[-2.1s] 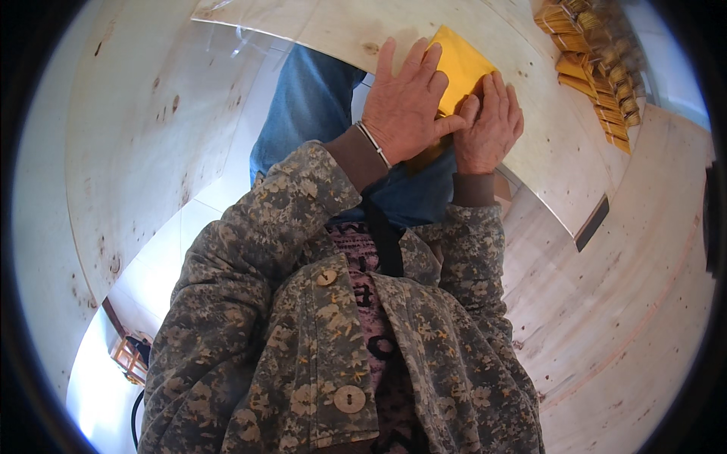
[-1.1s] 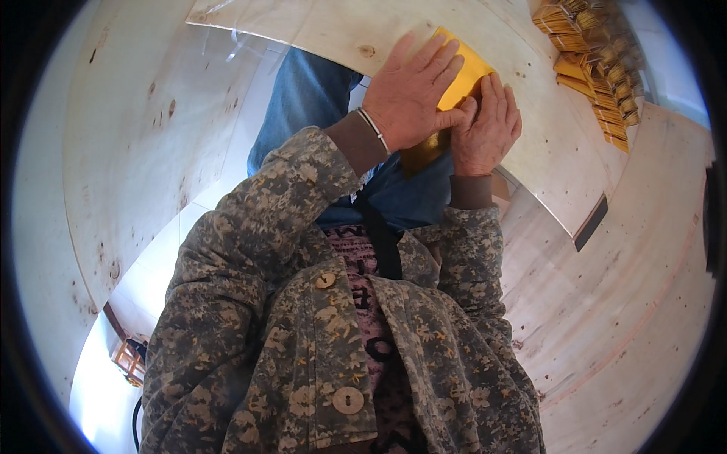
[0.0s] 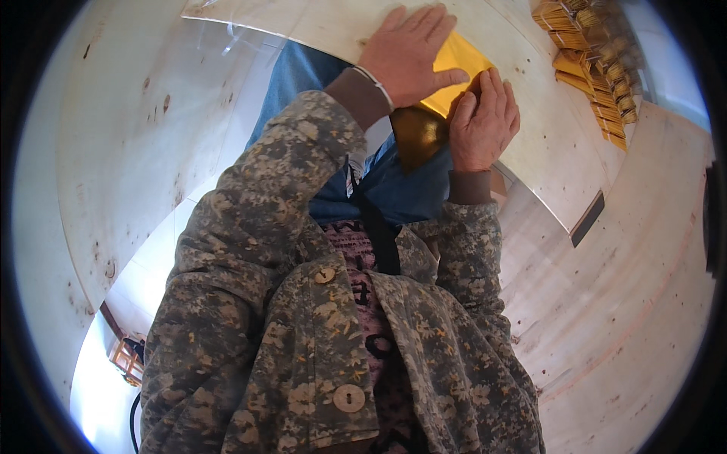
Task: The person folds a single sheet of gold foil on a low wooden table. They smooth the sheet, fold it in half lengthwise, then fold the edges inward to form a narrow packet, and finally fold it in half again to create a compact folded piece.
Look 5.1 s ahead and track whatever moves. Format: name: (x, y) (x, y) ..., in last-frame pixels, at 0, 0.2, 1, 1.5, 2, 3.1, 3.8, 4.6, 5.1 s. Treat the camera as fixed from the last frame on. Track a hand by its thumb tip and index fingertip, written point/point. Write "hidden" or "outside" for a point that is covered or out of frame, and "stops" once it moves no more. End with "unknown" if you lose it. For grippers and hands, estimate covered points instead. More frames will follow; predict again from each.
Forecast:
gold foil sheet: (443, 93) (438, 91) (441, 88) (444, 91) (435, 95) (420, 104) (421, 127) (604, 97) (468, 75)
left hand: (459, 76)/(448, 20) (428, 109)/(428, 43) (436, 126)/(422, 69) (447, 98)/(441, 45) (450, 40)/(452, 17) (429, 51)/(423, 32) (412, 75)/(401, 64) (580, 49)/(620, 37) (394, 74)/(405, 65)
right hand: (468, 93)/(484, 72) (468, 93)/(483, 72) (468, 92)/(484, 72) (468, 93)/(483, 72) (467, 92)/(480, 72) (450, 106)/(467, 85) (466, 117)/(462, 111) (617, 123)/(637, 128) (429, 112)/(435, 104)

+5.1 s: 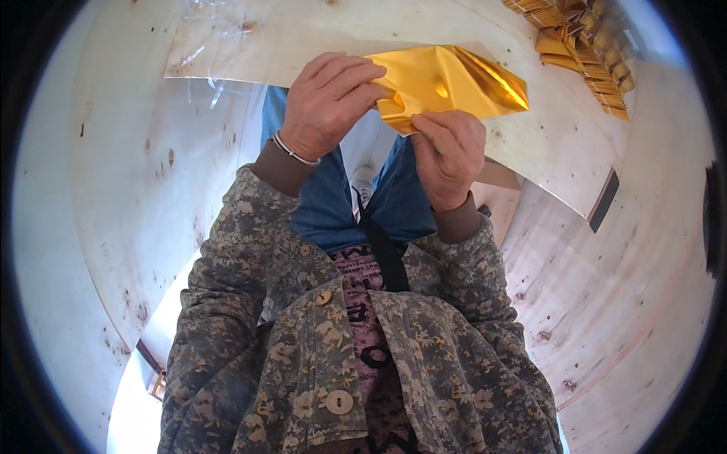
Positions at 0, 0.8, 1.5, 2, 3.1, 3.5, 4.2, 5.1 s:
gold foil sheet: (445, 83) (437, 79) (429, 79) stops
left hand: (372, 98)/(380, 87) (380, 97)/(371, 89) (406, 149)/(394, 103) (405, 148)/(398, 97) (406, 150)/(399, 95) (400, 152)/(402, 95) (391, 143)/(397, 96) (402, 142)/(396, 105)
right hand: (415, 129)/(418, 120) (425, 107)/(427, 102) (436, 85)/(436, 85) (436, 83)/(440, 79) (440, 79)/(438, 68) (440, 77)/(435, 60) (439, 79)/(434, 61) (440, 84)/(449, 70)

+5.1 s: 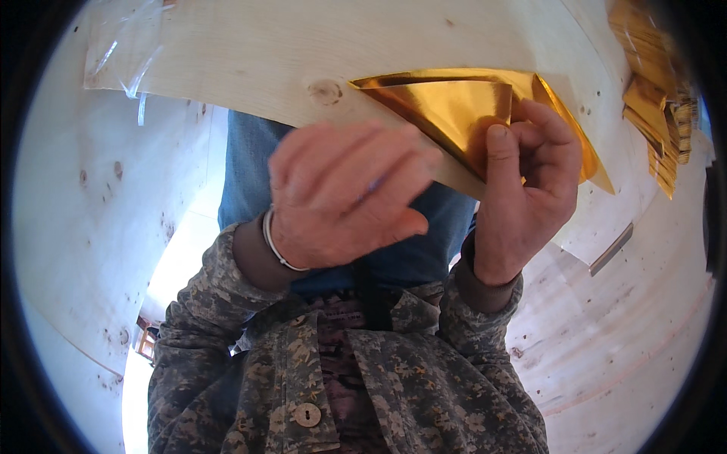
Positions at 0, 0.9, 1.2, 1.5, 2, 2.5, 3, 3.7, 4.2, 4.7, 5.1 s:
gold foil sheet: (482, 113) (486, 115) (484, 111) (484, 111) (484, 113) (484, 114) (486, 115) (483, 113) (517, 133) (506, 123) (498, 110)
left hand: (421, 222)/(425, 153) (420, 190)/(438, 126) (418, 192)/(443, 127) (418, 187)/(443, 127) (405, 162)/(435, 120) (393, 162)/(435, 125) (392, 160)/(434, 122) (392, 152)/(428, 115) (398, 150)/(431, 106) (390, 129)/(434, 96) (372, 118)/(435, 93)
right hand: (500, 124)/(520, 107) (501, 112)/(506, 85) (504, 111)/(506, 84) (506, 108)/(507, 83) (500, 109)/(504, 82) (503, 108)/(505, 82) (501, 109)/(503, 82) (496, 112)/(497, 87) (354, 177)/(425, 101) (348, 170)/(440, 101) (389, 166)/(455, 124)

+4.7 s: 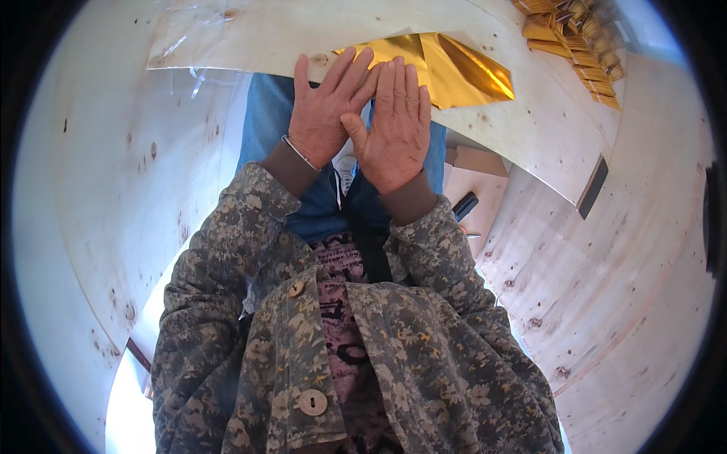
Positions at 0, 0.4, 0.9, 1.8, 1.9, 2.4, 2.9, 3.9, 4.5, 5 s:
gold foil sheet: (433, 70) (428, 68) (430, 67) (431, 66) (432, 66) (436, 66) (439, 72) (396, 7) (424, 89) (399, 170)
left hand: (363, 99)/(384, 67) (350, 97)/(385, 67) (363, 103)/(383, 64) (343, 91)/(363, 50) (343, 92)/(365, 50) (390, 106)/(400, 56) (392, 77)/(383, 29) (312, 4)/outside (301, 64)/outside (294, 44)/outside
right hand: (337, 119)/(386, 65) (366, 124)/(400, 78) (377, 128)/(404, 83) (390, 139)/(420, 93) (390, 139)/(418, 93) (390, 136)/(416, 92) (491, 75)/(506, 66) (485, 61)/(485, 64) (498, 149)/(525, 139) (515, 155)/(528, 156)

